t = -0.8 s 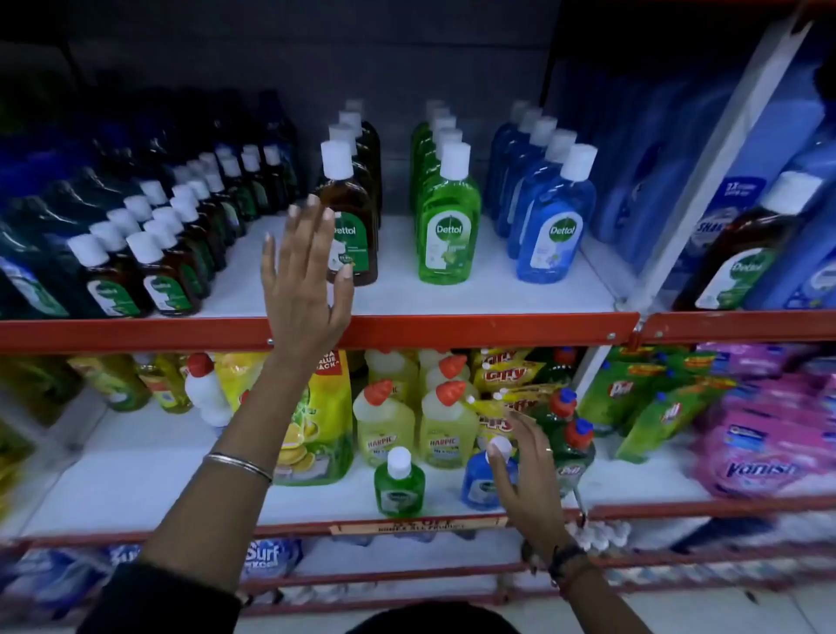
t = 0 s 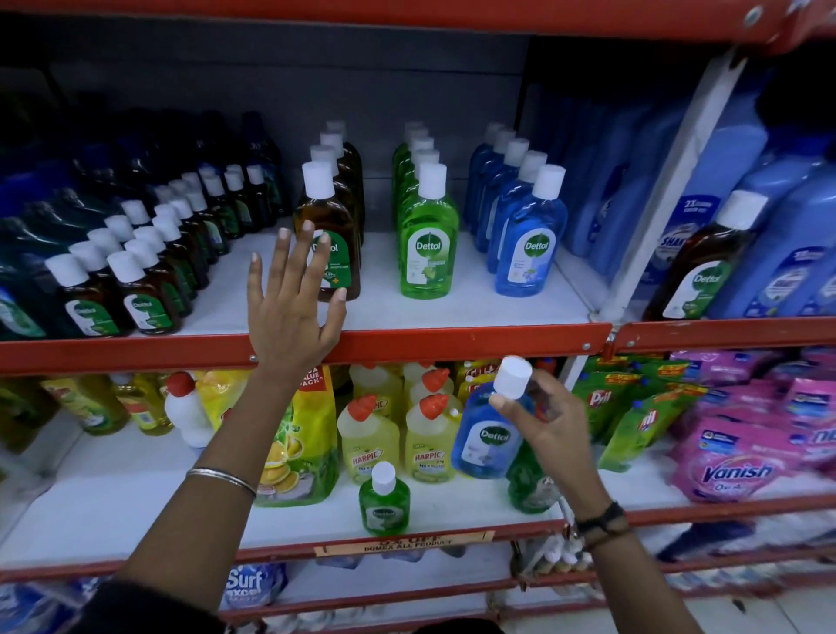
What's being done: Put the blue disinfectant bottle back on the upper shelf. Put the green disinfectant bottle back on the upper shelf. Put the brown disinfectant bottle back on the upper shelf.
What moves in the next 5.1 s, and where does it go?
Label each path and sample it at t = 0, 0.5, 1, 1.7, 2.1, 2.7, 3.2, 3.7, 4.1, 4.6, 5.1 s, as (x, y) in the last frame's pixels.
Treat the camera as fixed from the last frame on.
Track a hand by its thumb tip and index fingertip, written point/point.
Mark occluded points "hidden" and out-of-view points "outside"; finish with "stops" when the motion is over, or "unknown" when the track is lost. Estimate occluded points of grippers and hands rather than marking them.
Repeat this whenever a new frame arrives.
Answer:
blue Dettol disinfectant bottle: (491, 426) (561, 236) (542, 266) stops
green Dettol disinfectant bottle: (384, 502) (384, 502) (384, 502) (384, 502) (382, 501) (426, 353) (437, 257) (435, 267) stops
brown Dettol disinfectant bottle: (701, 269) (701, 269) (701, 269) (701, 269) (701, 269) (701, 269) (701, 269) (701, 269) (701, 269) (722, 263) (572, 242)
left hand: (336, 284)/(319, 231) (337, 284)/(319, 228) (338, 285)/(319, 228) (333, 295)/(318, 246) (334, 297)/(318, 247) (335, 298)/(320, 247) (334, 298)/(320, 249) (334, 298)/(319, 248) (336, 297)/(316, 248) (335, 298)/(313, 250) (290, 297)/(273, 249)
right hand: (496, 399)/(501, 378) (590, 171)/(585, 161) (549, 224)/(551, 205) (397, 471)/(402, 435) (380, 495)/(385, 466) (443, 300)/(444, 271) (442, 198)/(446, 176) (472, 217)/(484, 187) (706, 244)/(764, 239) (674, 265)/(753, 252) (511, 248)/(603, 220)

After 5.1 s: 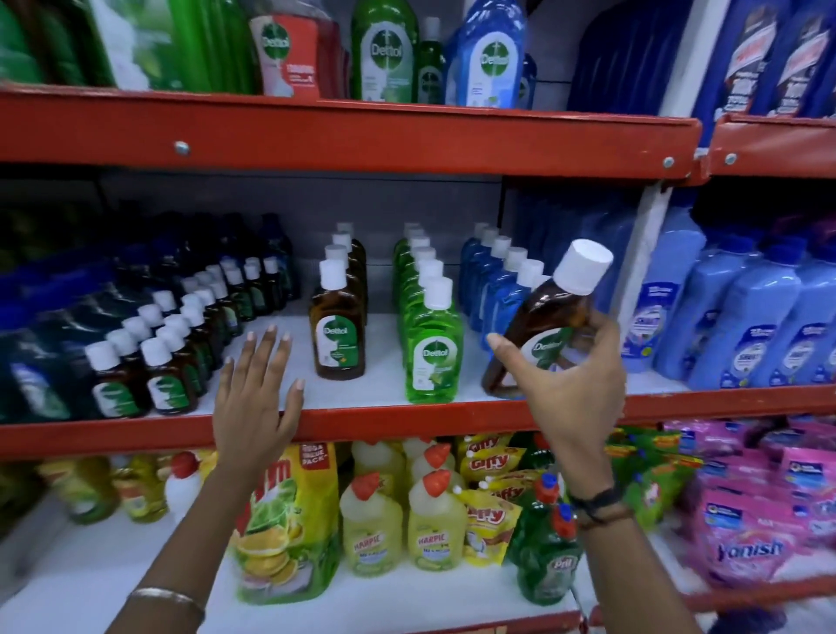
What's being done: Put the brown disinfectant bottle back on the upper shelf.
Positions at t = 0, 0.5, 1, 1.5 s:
brown Dettol disinfectant bottle: (545, 329) (330, 338) (320, 350) (306, 350)
left hand: (297, 379)/(284, 336) (255, 380)/(244, 337) (267, 368)/(264, 329) (271, 344)/(284, 314)
right hand: (494, 335)/(569, 310) (282, 343)/(356, 323) (314, 342)/(359, 331) (350, 339)/(334, 330)

